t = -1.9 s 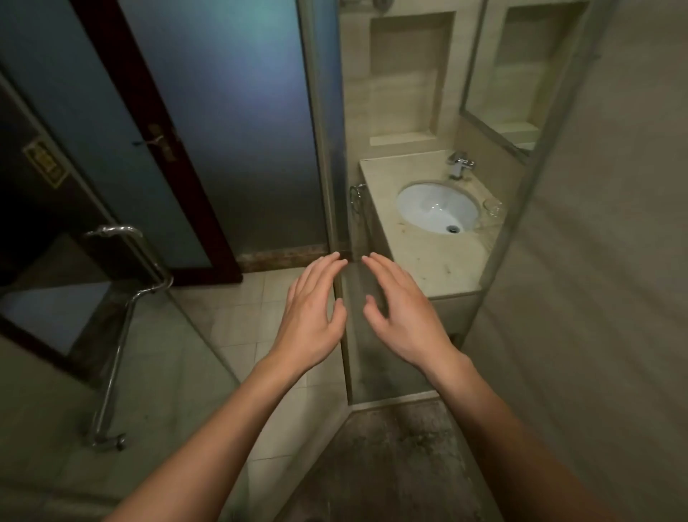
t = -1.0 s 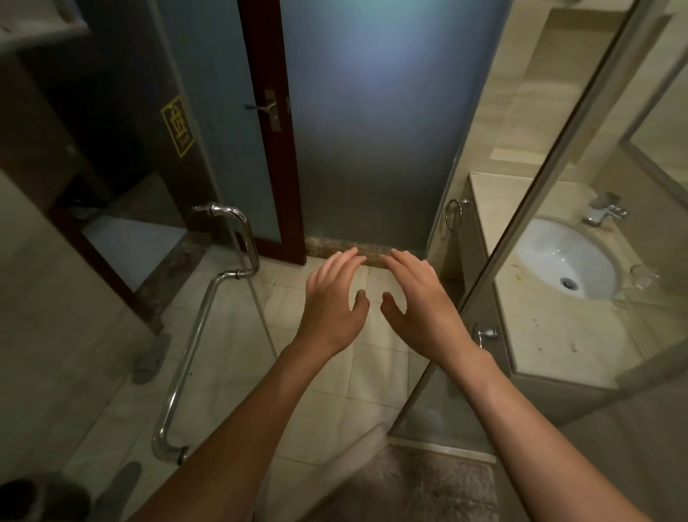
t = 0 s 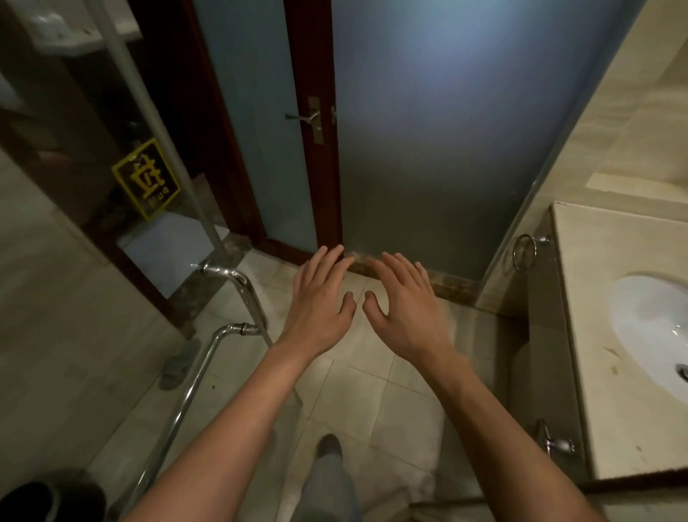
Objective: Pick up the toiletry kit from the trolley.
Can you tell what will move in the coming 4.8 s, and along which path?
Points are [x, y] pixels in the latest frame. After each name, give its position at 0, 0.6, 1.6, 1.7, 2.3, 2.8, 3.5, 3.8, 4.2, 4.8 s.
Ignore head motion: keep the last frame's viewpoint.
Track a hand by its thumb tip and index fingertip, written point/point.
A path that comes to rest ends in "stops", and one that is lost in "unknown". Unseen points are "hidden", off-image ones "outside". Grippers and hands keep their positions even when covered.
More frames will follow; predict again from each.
left hand: [351, 292]/[351, 255] [336, 213]/[333, 187] [292, 147]/[279, 135] [284, 143]/[271, 133] [204, 114]/[189, 110] [158, 99]/[143, 96] [97, 107]/[78, 105] [53, 102]/[32, 99] [9, 105]/outside outside
right hand: [367, 289]/[373, 257] [346, 205]/[353, 184] [299, 136]/[292, 122] [289, 133]/[282, 120] [211, 111]/[206, 100] [166, 106]/[155, 92] [102, 106]/[85, 98] [56, 100]/[38, 92] [13, 100]/outside outside

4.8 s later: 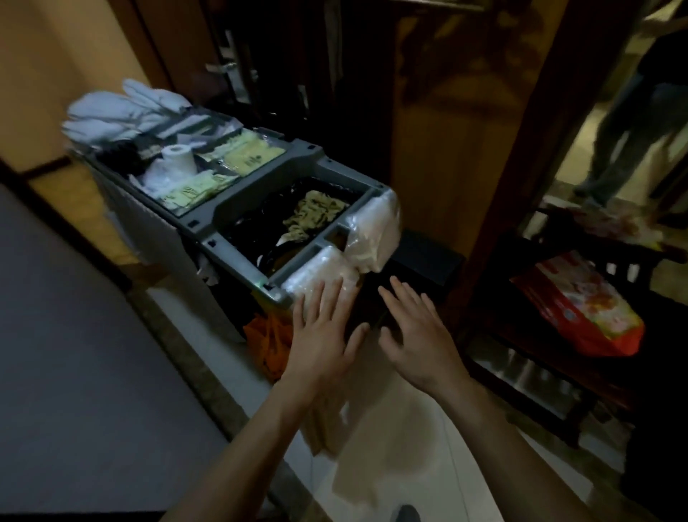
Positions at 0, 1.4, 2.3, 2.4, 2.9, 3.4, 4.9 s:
left hand: [363, 322]/[351, 282] [260, 193]/[257, 182] [202, 164]/[206, 157] [194, 162]/[198, 154] [191, 157]/[197, 148] [176, 151]/[180, 140] [191, 133]/[198, 124]
right hand: [381, 326]/[382, 282] [262, 194]/[261, 167] [209, 167]/[215, 145] [199, 162]/[205, 139] [191, 155]/[199, 135] [180, 151]/[186, 131] [192, 134]/[201, 122]

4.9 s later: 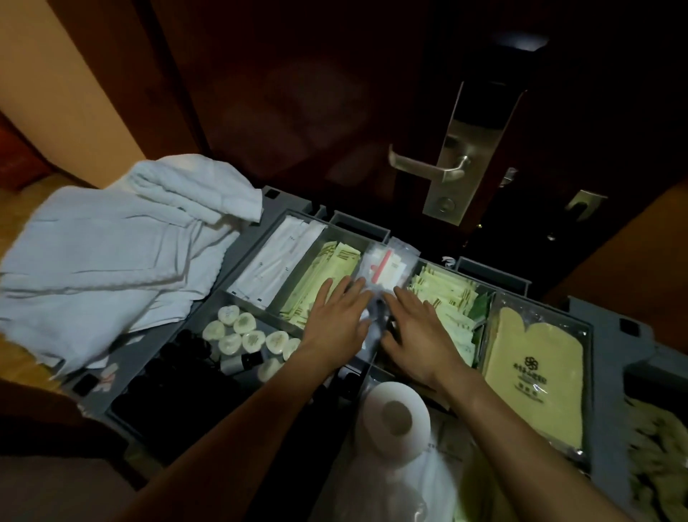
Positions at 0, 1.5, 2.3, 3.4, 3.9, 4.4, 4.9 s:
translucent razor kit packet: [374, 307] [377, 303] [420, 305] outside outside outside outside
pale yellow toiletry sachet: [451, 328] [417, 328] [461, 320] outside outside outside outside
left hand: [368, 315]/[371, 285] [359, 325]/[378, 313] [423, 307]/[428, 300] outside outside outside outside
right hand: [385, 328]/[386, 288] [419, 347]/[413, 301] [466, 309]/[470, 305] outside outside outside outside

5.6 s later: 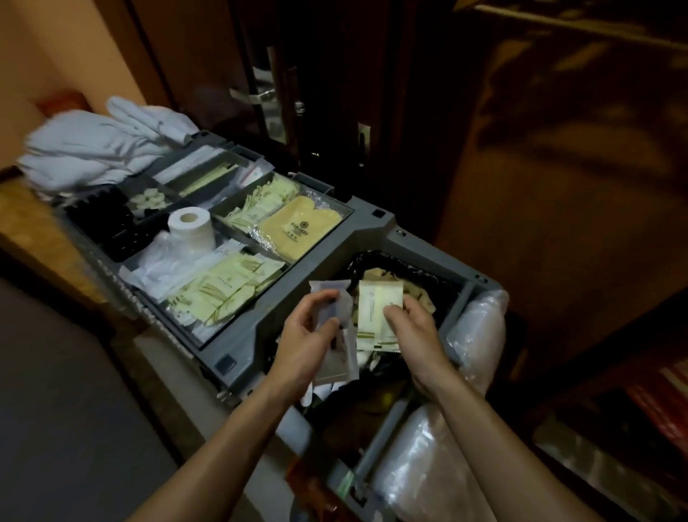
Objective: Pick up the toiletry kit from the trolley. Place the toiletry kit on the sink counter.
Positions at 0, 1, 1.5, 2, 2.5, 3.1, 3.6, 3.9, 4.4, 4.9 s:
translucent razor kit packet: [337, 332] outside outside hidden hidden hidden hidden hidden hidden hidden
pale yellow toiletry sachet: [378, 315] outside outside outside hidden hidden hidden hidden hidden hidden
left hand: [338, 324]/[343, 298] outside outside unknown
right hand: [384, 315]/[376, 303] outside outside outside unknown

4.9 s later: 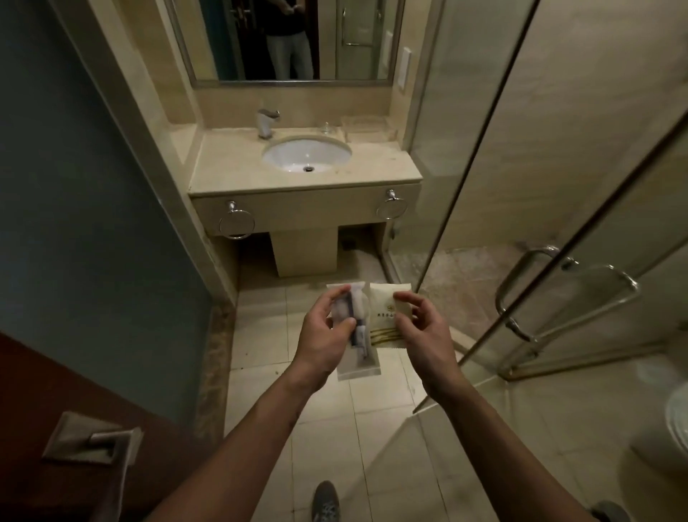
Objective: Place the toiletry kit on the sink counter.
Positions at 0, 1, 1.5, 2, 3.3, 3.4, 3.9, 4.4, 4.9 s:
translucent razor kit packet: [356, 330] [326, 179] [320, 141] [326, 112] [348, 131] stops
pale yellow toiletry sachet: [388, 314] [343, 162] [335, 130] [344, 105] [359, 125] stops
left hand: [354, 319]/[353, 287] [326, 155]/[325, 138] [311, 120]/[315, 102] [322, 93]/[322, 80] [346, 114]/[347, 108] [347, 113]/[347, 109] [354, 117]/[352, 110] stops
right hand: [397, 316]/[395, 296] [348, 155]/[344, 138] [337, 118]/[332, 104] [342, 96]/[341, 85] [361, 116]/[359, 111] stops

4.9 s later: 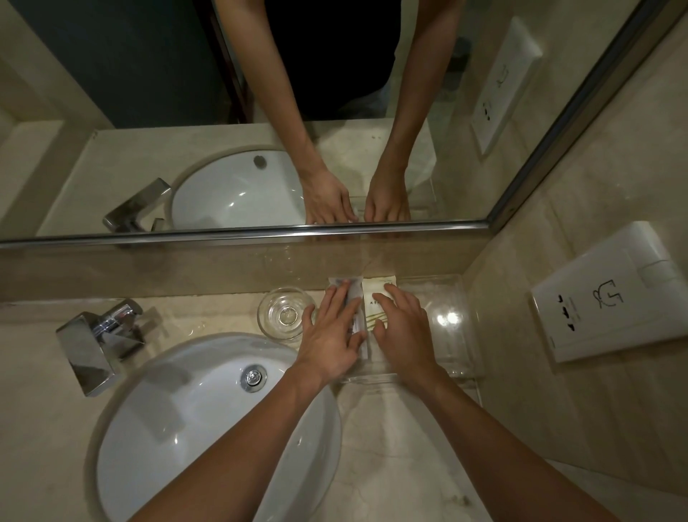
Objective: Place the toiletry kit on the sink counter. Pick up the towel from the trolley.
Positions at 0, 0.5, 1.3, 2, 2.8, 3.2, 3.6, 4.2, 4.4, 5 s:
left hand: [363, 331]/[358, 294] [360, 337]/[353, 297] [333, 418]/[337, 364] outside unknown
right hand: [382, 323]/[377, 293] [383, 326]/[377, 297] [358, 405]/[364, 361] outside unknown

